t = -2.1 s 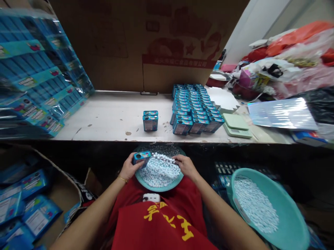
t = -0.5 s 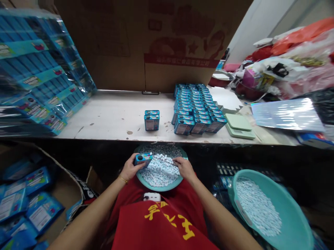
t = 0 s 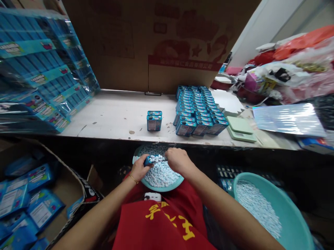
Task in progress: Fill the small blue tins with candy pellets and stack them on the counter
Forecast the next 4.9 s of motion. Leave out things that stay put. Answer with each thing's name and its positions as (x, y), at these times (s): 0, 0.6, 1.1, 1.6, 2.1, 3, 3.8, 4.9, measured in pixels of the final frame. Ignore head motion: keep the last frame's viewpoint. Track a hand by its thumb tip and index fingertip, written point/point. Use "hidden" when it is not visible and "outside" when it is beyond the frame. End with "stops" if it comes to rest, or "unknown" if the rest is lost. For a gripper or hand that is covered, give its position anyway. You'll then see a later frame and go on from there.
small blue candy tin: (148, 160) (146, 162) (147, 163) (147, 160) (146, 161) (146, 160) (146, 162) (153, 129)
narrow metal scoop: (162, 158) (177, 168) (168, 167) (163, 158) (163, 160) (168, 169) (158, 162) (182, 168)
left hand: (153, 165)/(151, 157) (148, 161)/(146, 156) (147, 162)/(145, 157) (151, 164)/(149, 157) (149, 165)/(147, 157) (147, 160)/(143, 155) (148, 166)/(148, 157) (153, 131)/(149, 124)
right hand: (170, 158)/(166, 158) (185, 169)/(181, 170) (171, 165)/(167, 164) (175, 158)/(168, 158) (175, 160)/(169, 160) (170, 167)/(166, 167) (167, 162)/(165, 165) (190, 171)/(184, 170)

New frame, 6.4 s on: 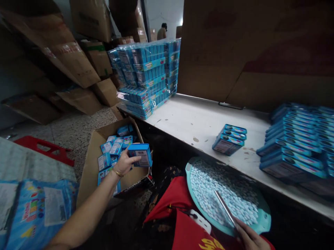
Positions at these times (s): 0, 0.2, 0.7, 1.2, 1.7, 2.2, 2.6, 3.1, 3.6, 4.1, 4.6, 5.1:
small blue candy tin: (140, 155) (167, 161) (202, 181) (206, 189) (211, 175) (207, 172) (210, 174) (211, 177) (207, 170) (211, 180) (209, 173) (207, 176)
narrow metal scoop: (226, 210) (224, 200) (225, 188) (223, 189) (250, 205) (225, 187) (238, 189) (228, 184) (252, 203) (227, 198) (239, 188) (230, 186)
left hand: (141, 156)/(139, 148) (166, 158)/(167, 155) (202, 179)/(202, 175) (207, 196)/(208, 183) (216, 173)/(211, 168) (211, 173)/(207, 167) (214, 182)/(212, 172) (214, 185)/(216, 175) (210, 177)/(207, 167) (214, 177)/(209, 171) (212, 181)/(208, 170) (211, 184)/(210, 173)
right hand: (236, 223)/(232, 218) (234, 216)/(228, 210) (217, 197)/(222, 193) (238, 207)/(229, 200) (263, 216)/(253, 206) (237, 197)/(230, 188) (257, 203)/(242, 192) (244, 190)/(236, 188) (278, 222)/(260, 211) (232, 197)/(225, 190) (256, 202)/(243, 193) (253, 201)/(239, 197)

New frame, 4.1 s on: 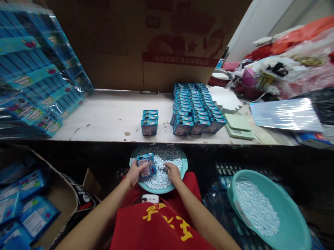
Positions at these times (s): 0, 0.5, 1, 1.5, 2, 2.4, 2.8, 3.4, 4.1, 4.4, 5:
small blue candy tin: (147, 165) (144, 161) (144, 164) (142, 165) (145, 165) (139, 163) (143, 162) (142, 161) (138, 162) (140, 162) (144, 165)
narrow metal scoop: (165, 169) (164, 159) (158, 162) (156, 162) (167, 169) (162, 166) (161, 160) (166, 162) (160, 165) (163, 161) (154, 162)
left hand: (147, 162)/(145, 158) (147, 166)/(143, 159) (148, 169)/(145, 160) (147, 169)/(144, 160) (147, 163)/(144, 159) (142, 165)/(139, 159) (147, 167)/(144, 159) (144, 167)/(140, 159) (141, 164)/(137, 158) (143, 166)/(140, 159) (146, 170)/(144, 160)
right hand: (167, 166)/(163, 163) (173, 162)/(167, 161) (169, 164)/(164, 167) (168, 164)/(163, 164) (173, 171)/(168, 168) (169, 166)/(165, 164) (170, 162)/(164, 162) (178, 163)/(171, 163) (168, 167)/(164, 165) (172, 164)/(167, 163) (161, 164)/(159, 165)

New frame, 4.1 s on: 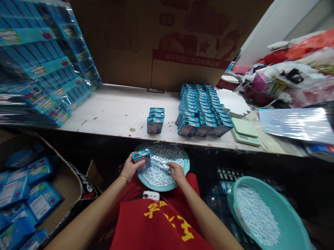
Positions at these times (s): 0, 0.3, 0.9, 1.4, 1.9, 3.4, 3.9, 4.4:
small blue candy tin: (141, 159) (144, 159) (147, 163) (147, 163) (144, 161) (139, 162) (123, 161) (125, 118)
narrow metal scoop: (162, 164) (166, 160) (157, 161) (169, 161) (167, 161) (159, 161) (165, 167) (171, 173)
left hand: (144, 162)/(141, 155) (146, 164)/(143, 156) (149, 167)/(148, 158) (146, 167)/(145, 158) (146, 166)/(142, 158) (141, 169)/(137, 160) (126, 168)/(120, 159) (131, 121)/(123, 117)
right hand: (170, 166)/(166, 164) (176, 164)/(170, 163) (166, 162)/(163, 163) (181, 164)/(174, 162) (181, 164)/(174, 160) (168, 162)/(159, 162) unknown

